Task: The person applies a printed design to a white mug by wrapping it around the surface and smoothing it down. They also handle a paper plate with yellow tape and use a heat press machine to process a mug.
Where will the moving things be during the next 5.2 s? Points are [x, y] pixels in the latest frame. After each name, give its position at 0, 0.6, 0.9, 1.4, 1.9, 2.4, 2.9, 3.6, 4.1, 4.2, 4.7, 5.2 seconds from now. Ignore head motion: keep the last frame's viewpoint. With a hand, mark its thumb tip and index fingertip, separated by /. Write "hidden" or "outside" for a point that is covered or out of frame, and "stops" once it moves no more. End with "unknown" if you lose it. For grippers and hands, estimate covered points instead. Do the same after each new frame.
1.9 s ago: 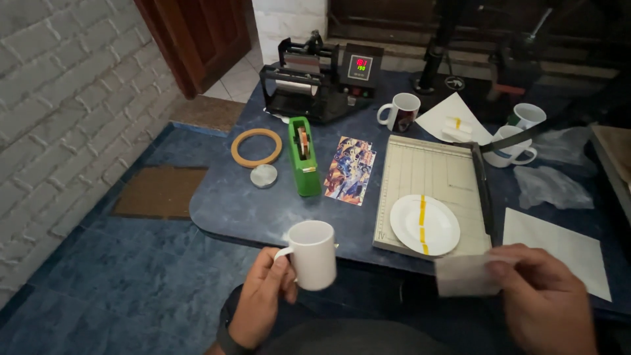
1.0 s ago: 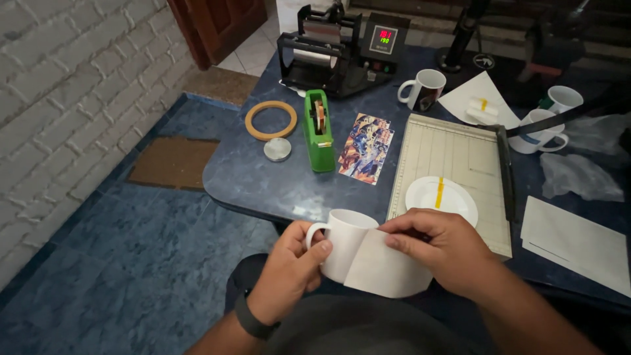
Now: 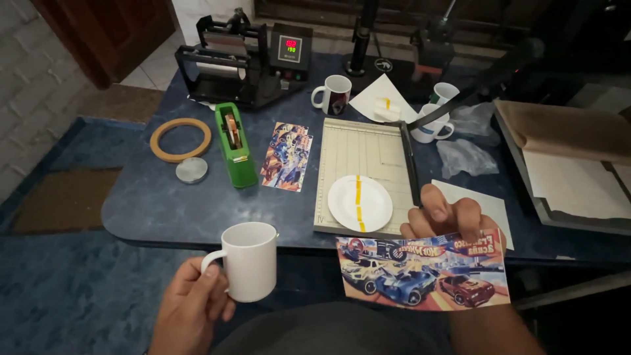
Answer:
plain white mug: [249, 261] [268, 264] [282, 271] [286, 278] [289, 270] [289, 268] [313, 310] [325, 327] [323, 324] [322, 324] [315, 323] [314, 323]
printed car design transfer paper: [422, 270] [440, 255] [398, 268] [318, 294] [316, 285] [305, 276] [308, 289] [308, 277] [314, 293] [320, 294] [316, 296] [315, 296]
left hand: [213, 266]/[218, 278] [230, 259]/[237, 274] [243, 263]/[247, 276] [263, 266]/[264, 284] [260, 301]/[252, 245] [286, 296]/[259, 246] outside/[277, 296] outside/[296, 305] outside/[284, 287] outside/[297, 300] outside/[301, 303] outside/[300, 304]
right hand: [488, 247]/[473, 245] [477, 230]/[462, 229] [403, 231]/[391, 227] [316, 271]/[323, 275] [319, 258]/[327, 255] [326, 260]/[328, 245] [353, 259]/[313, 249] [350, 289]/[342, 256] [339, 285]/[332, 280] [338, 284]/[332, 280] [359, 316]/[332, 281] [346, 345]/[335, 338]

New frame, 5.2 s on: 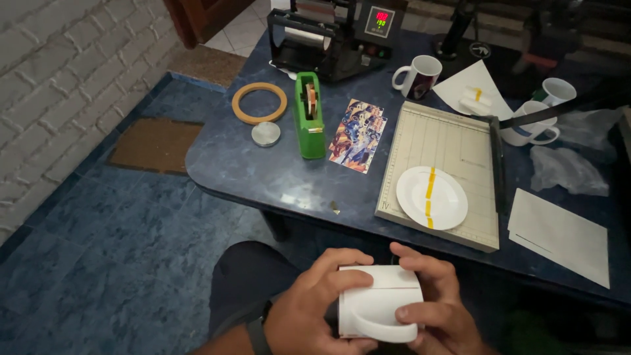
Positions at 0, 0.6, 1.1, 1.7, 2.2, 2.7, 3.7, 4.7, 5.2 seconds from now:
plain white mug: [381, 303] [377, 306] [380, 310] [378, 306] [379, 299] [366, 285] [375, 294] [377, 296] [375, 291]
printed car design transfer paper: [385, 277] [381, 280] [382, 283] [382, 279] [380, 272] [366, 257] [376, 269] [379, 270] [376, 264]
left hand: [375, 347]/[371, 281] [375, 345]/[366, 285] [376, 353]/[367, 290] [377, 344]/[366, 283] [375, 341]/[360, 272] [370, 326]/[345, 263] [376, 333]/[357, 275] [375, 335]/[360, 270] [371, 325]/[358, 265]
right hand: [411, 334]/[400, 324] [388, 352]/[401, 289] [410, 344]/[407, 264] [394, 347]/[408, 264] [394, 342]/[406, 276] [397, 324]/[399, 303] [408, 327]/[399, 320] [393, 335]/[411, 262] [392, 327]/[414, 256]

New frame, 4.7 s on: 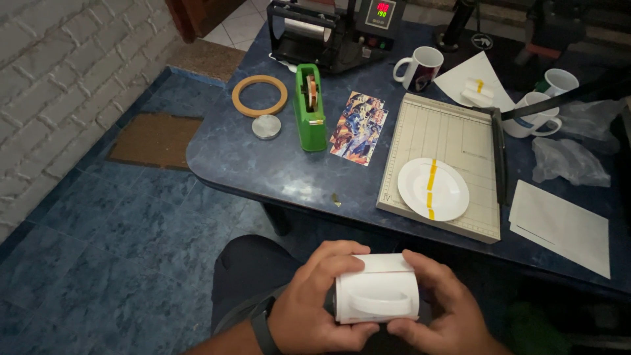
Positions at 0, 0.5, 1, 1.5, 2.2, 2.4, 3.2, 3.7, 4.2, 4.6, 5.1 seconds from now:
plain white mug: [377, 289] [375, 284] [373, 284] [370, 278] [371, 281] [371, 281] [367, 280] [373, 295] [376, 293] [378, 295] [367, 278]
printed car design transfer paper: [379, 263] [376, 258] [375, 257] [372, 296] [373, 258] [371, 259] [370, 257] [377, 273] [379, 270] [381, 270] [371, 252]
left hand: [375, 328]/[360, 264] [370, 317]/[358, 259] [370, 320]/[354, 261] [362, 294]/[354, 254] [363, 312]/[355, 260] [362, 316]/[356, 265] [361, 313]/[351, 261] [362, 329]/[360, 273] [363, 328]/[363, 263] [363, 328]/[364, 264] [354, 302]/[350, 250]
right hand: [393, 328]/[411, 256] [392, 320]/[414, 250] [390, 320]/[411, 257] [384, 288]/[398, 234] [392, 301]/[393, 256] [392, 308]/[388, 265] [383, 327]/[391, 246] [385, 341]/[395, 284] [388, 338]/[399, 280] [388, 337]/[400, 279] [381, 314]/[386, 300]

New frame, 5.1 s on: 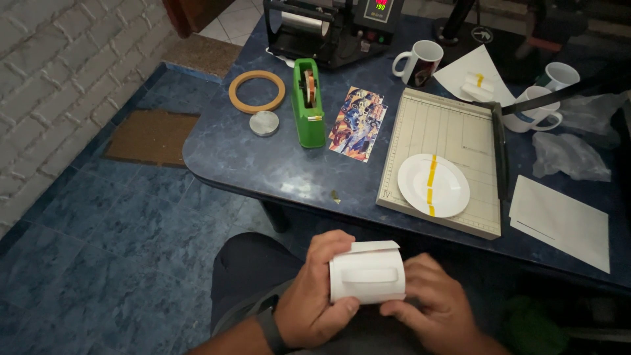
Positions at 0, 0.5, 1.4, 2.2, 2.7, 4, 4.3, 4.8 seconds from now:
plain white mug: [367, 274] [366, 279] [371, 282] [317, 256] [298, 253] [300, 254] [300, 255] [297, 234]
printed car design transfer paper: [371, 248] [370, 253] [370, 263] [314, 237] [296, 234] [297, 234] [295, 236] [305, 250]
left hand: [354, 299]/[349, 246] [354, 304]/[346, 255] [362, 317]/[352, 276] [315, 285]/[295, 251] [298, 283]/[277, 247] [301, 283]/[279, 249] [301, 286]/[276, 252] [298, 263]/[274, 222]
right hand: [381, 309]/[385, 295] [380, 315]/[384, 307] [396, 317]/[395, 268] [332, 108]/[334, 118] [313, 103]/[319, 106] [322, 117]/[323, 119] [319, 131]/[332, 122] [338, 248]/[344, 250]

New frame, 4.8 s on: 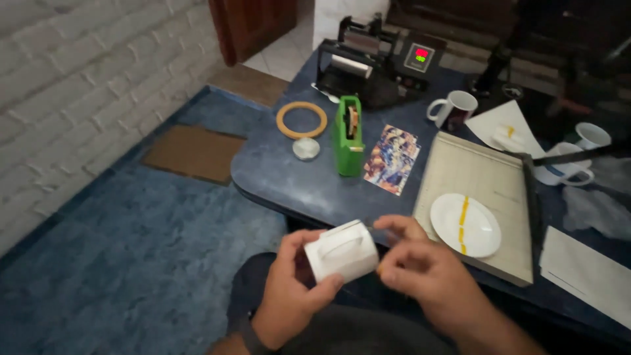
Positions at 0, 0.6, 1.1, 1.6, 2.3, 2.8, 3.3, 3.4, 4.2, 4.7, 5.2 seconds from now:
plain white mug: [341, 253] [403, 283] [408, 289] [407, 288] [403, 288] [400, 289] [397, 281] [396, 277] [353, 253] [342, 242] [343, 241]
printed car design transfer paper: [347, 269] [406, 302] [409, 307] [410, 306] [404, 303] [401, 307] [399, 302] [390, 261] [349, 240] [339, 230] [341, 227]
strip of yellow tape: [380, 269] [418, 302] [415, 297] [416, 293] [411, 290] [412, 302] [407, 297] [402, 294] [362, 271] [349, 259] [352, 255]
left hand: [340, 280]/[321, 240] [399, 299]/[382, 263] [405, 305]/[388, 268] [406, 305]/[388, 267] [403, 309]/[385, 269] [400, 314]/[383, 270] [395, 310]/[379, 267] [393, 311]/[379, 272] [350, 279]/[339, 253] [341, 270]/[326, 240] [342, 269]/[327, 238]
right hand: [381, 270]/[386, 273] [422, 306]/[420, 309] [419, 305]/[419, 297] [417, 302]/[419, 293] [415, 294]/[446, 283] [415, 288]/[437, 270] [410, 328]/[440, 284] [432, 327]/[456, 275] [383, 141]/[380, 146] [361, 137]/[371, 140] [364, 136]/[367, 138]

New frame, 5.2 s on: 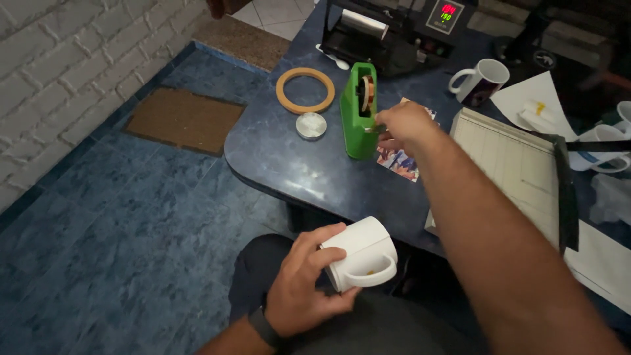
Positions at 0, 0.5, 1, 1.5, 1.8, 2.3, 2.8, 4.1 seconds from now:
plain white mug: [360, 254] [365, 264] [361, 258] [361, 240] [389, 248] [396, 256] stops
printed car design transfer paper: [357, 238] [362, 246] [358, 241] [359, 229] [388, 237] [395, 245] [388, 247] [389, 246]
strip of yellow tape: hidden hidden hidden [380, 227] [388, 237] [402, 256] [393, 258] [399, 259]
left hand: [357, 285]/[342, 254] [361, 296]/[346, 263] [359, 288]/[341, 258] [354, 270]/[357, 257] [378, 275]/[388, 269] [394, 286]/[402, 277] [386, 288]/[394, 282] [384, 293]/[391, 278]
right hand: [378, 117]/[380, 119] [374, 131]/[374, 134] [367, 142]/[371, 144] [384, 229]/[381, 228] [406, 258]/[403, 233] [406, 260]/[415, 225] [400, 265]/[406, 218] [404, 267]/[421, 205]

